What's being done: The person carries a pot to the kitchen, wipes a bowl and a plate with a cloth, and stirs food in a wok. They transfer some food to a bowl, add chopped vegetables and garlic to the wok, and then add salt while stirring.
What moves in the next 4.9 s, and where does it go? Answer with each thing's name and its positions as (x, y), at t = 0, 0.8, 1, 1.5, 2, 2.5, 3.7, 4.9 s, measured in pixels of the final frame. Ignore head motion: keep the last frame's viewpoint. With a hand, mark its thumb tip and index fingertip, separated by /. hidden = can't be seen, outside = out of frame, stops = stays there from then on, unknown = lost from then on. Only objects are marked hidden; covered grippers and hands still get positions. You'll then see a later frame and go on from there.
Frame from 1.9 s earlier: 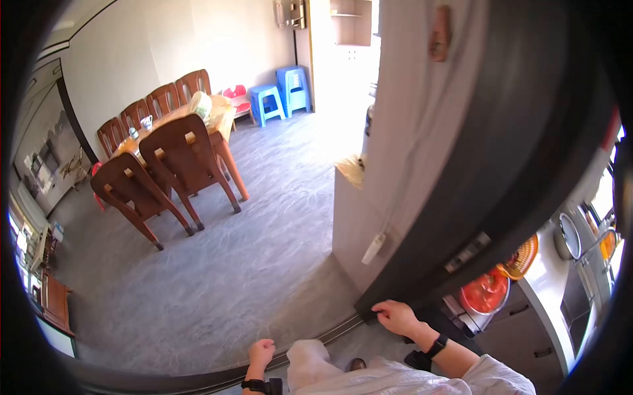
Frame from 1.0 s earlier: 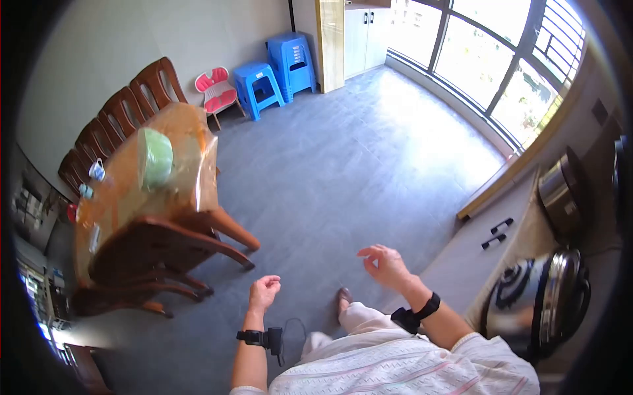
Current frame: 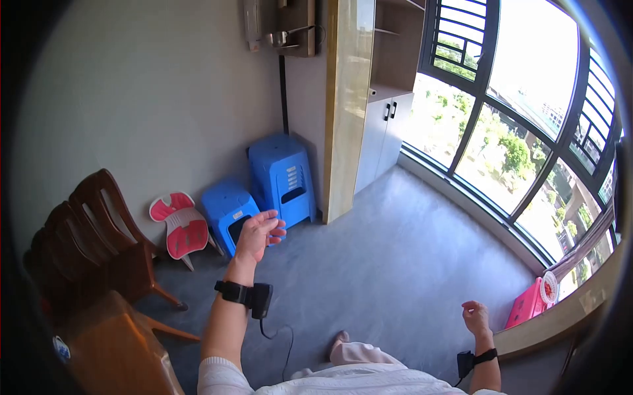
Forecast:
steel saucepan with long handle: (280, 39) (280, 39) (278, 38) (274, 37) (285, 33) (350, 107) hidden hidden
left hand: (275, 219)/(277, 213) (296, 29)/(297, 35) (295, 23)/(302, 28) (296, 27)/(298, 28) (292, 33)/(292, 35) (327, 113)/(335, 117) unknown
right hand: (465, 311)/(462, 308) (416, 239)/(418, 237) (404, 231)/(407, 230) (391, 236)/(395, 236) (398, 298)/(397, 296) (374, 391)/(378, 388) unknown

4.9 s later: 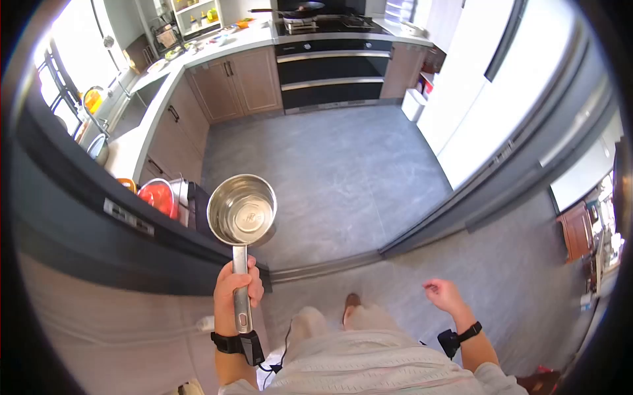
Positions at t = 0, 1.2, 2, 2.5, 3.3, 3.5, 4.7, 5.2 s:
steel saucepan with long handle: (242, 213) (240, 36) (236, 29) stops
metal spatula with wooden handle: hidden (302, 11) (302, 11) (302, 11) (301, 3) outside outside outside
left hand: (247, 275)/(251, 265) (244, 36)/(245, 37) (236, 28)/(237, 31) (237, 28)/(238, 30) (242, 36)/(248, 35) (242, 32)/(247, 32) (251, 26)/(253, 26) (257, 22)/(260, 22)
right hand: (428, 290)/(425, 286) (334, 51)/(333, 52) (306, 42)/(305, 43) (307, 35)/(307, 35) (302, 1)/outside outside outside outside

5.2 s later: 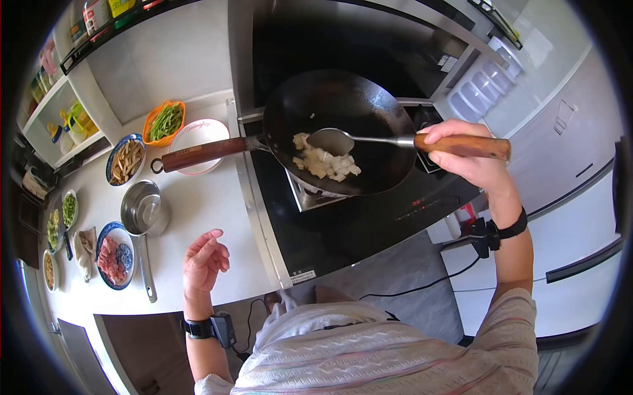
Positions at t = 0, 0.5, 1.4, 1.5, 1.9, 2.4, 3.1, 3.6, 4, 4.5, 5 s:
metal spatula with wooden handle: (410, 142) (379, 122) (363, 182) (358, 194) (356, 210) (356, 216) stops
white bowl with red rim: (199, 147) (199, 147) (208, 184) (214, 204) (218, 301) (109, 369) (83, 358) (79, 346) (77, 341) (75, 338) (82, 337)
white cloth: (81, 257) (81, 257) (81, 257) (81, 257) (81, 257) (81, 257) (83, 259) (78, 278) stops
brown cloth: (88, 240) (88, 240) (88, 240) (88, 240) (88, 240) (88, 240) (88, 240) (88, 240) (85, 277) (89, 341) (100, 340)
left hand: (212, 239)/(220, 234) (207, 230)/(215, 225) (201, 215)/(203, 205) (203, 237)/(205, 225) (206, 331)/(208, 311) (115, 387)/(109, 376) (89, 374)/(86, 368) (83, 362)/(81, 355) (78, 353)/(78, 347) (73, 346)/(71, 337) (75, 343)/(77, 335)
right hand: (439, 153)/(433, 142) (404, 141)/(397, 128) (377, 210)/(368, 203) (369, 223)/(359, 216) (380, 224)/(360, 209) (180, 359)/(166, 352) (76, 258)/(79, 254) (69, 273)/(70, 269) (67, 276)/(66, 272) (81, 350)/(80, 349) (89, 353)/(89, 352)

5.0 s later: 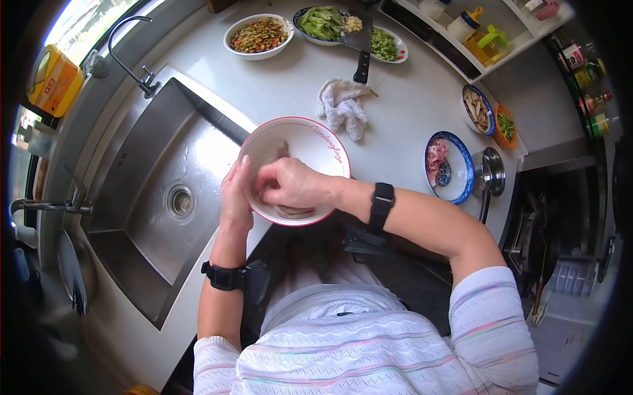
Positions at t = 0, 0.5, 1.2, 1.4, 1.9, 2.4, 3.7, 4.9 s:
metal spatula with wooden handle: (540, 286) (540, 286) (540, 286) (540, 286) (540, 286) (562, 284) (568, 277) (541, 276)
white bowl with red rim: (294, 170) (298, 189) (448, 294) (477, 271) (491, 226) (512, 185) stops
brown cloth: (287, 188) (397, 93) stops
left hand: (245, 157)/(255, 147) (248, 174)/(265, 164) (447, 285)/(449, 275) (481, 276)/(480, 265) (497, 233)/(495, 221) (497, 236)/(484, 224) (485, 272)/(482, 267) (502, 271)/(499, 264)
right hand: (268, 196)/(260, 192) (402, 104)/(406, 90) (473, 317)/(476, 308) (505, 331)/(507, 325) (532, 306)/(548, 294) (559, 296)/(563, 293) (574, 292)/(576, 288) (536, 294)/(545, 285)

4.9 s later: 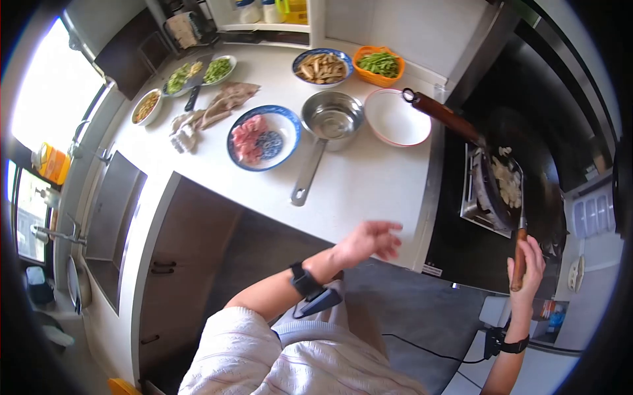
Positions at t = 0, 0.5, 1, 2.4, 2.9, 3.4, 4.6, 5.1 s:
brown cloth: (226, 102) (226, 102) (226, 102) (226, 102) (226, 102) (226, 102) (161, 168) (192, 168)
white plate with blue flowers: hidden hidden hidden (315, 170) (318, 233) (213, 262) (130, 187) (150, 192)
taupe cabinet door: hidden (305, 240) hidden (360, 306) (350, 299) (307, 263) hidden hidden
left hand: (395, 238)/(401, 230) (293, 275)/(298, 270) (229, 245)/(235, 242) (299, 181)/(297, 174) (300, 237)/(303, 234) (187, 274)/(200, 254) (112, 192)/(115, 185) (133, 185)/(140, 179)
right hand: (515, 263)/(524, 243) (395, 309)/(394, 303) (273, 221)/(274, 223) (342, 350)/(344, 345) (332, 346)/(334, 341) (275, 280)/(279, 276) (149, 158)/(155, 155) (169, 189)/(173, 182)

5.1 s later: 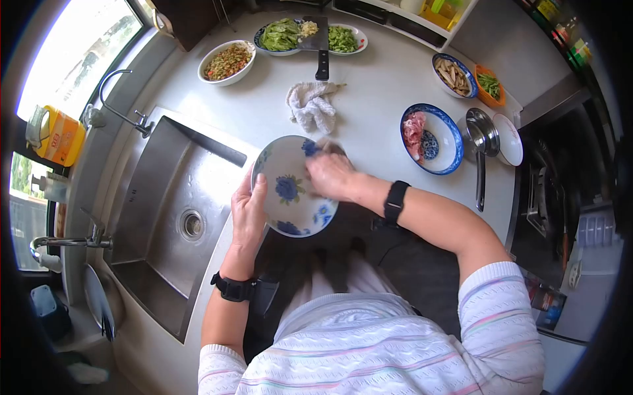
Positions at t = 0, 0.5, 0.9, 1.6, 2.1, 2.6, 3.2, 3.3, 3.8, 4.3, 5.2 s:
metal spatula with wooden handle: (565, 235) (565, 235) (565, 235) (565, 235) (565, 235) (565, 235) (590, 222) (597, 225) (598, 209) (595, 230) (592, 227)
brown cloth: (328, 154) (330, 141) (330, 142) (359, 124) (365, 101) stops
white plate with blue flowers: (294, 187) (305, 185) (301, 187) (267, 162) (431, 263) (508, 231) (512, 207) stops
left hand: (261, 176)/(264, 164) (270, 172)/(278, 167) (264, 172)/(273, 166) (230, 169)/(232, 157) (413, 253)/(416, 242) (501, 230)/(500, 218) (507, 206)/(502, 198) (506, 208)/(501, 199) (503, 211)/(498, 207) (502, 209)/(493, 202) (506, 213)/(498, 211)
right hand: (309, 182)/(312, 172) (301, 167)/(304, 157) (312, 174)/(310, 164) (356, 130)/(366, 129) (477, 293)/(479, 281) (560, 277)/(571, 265) (594, 231)/(596, 227) (605, 230)/(604, 228) (603, 218)/(604, 212) (598, 247)/(601, 240) (596, 240)/(598, 235)

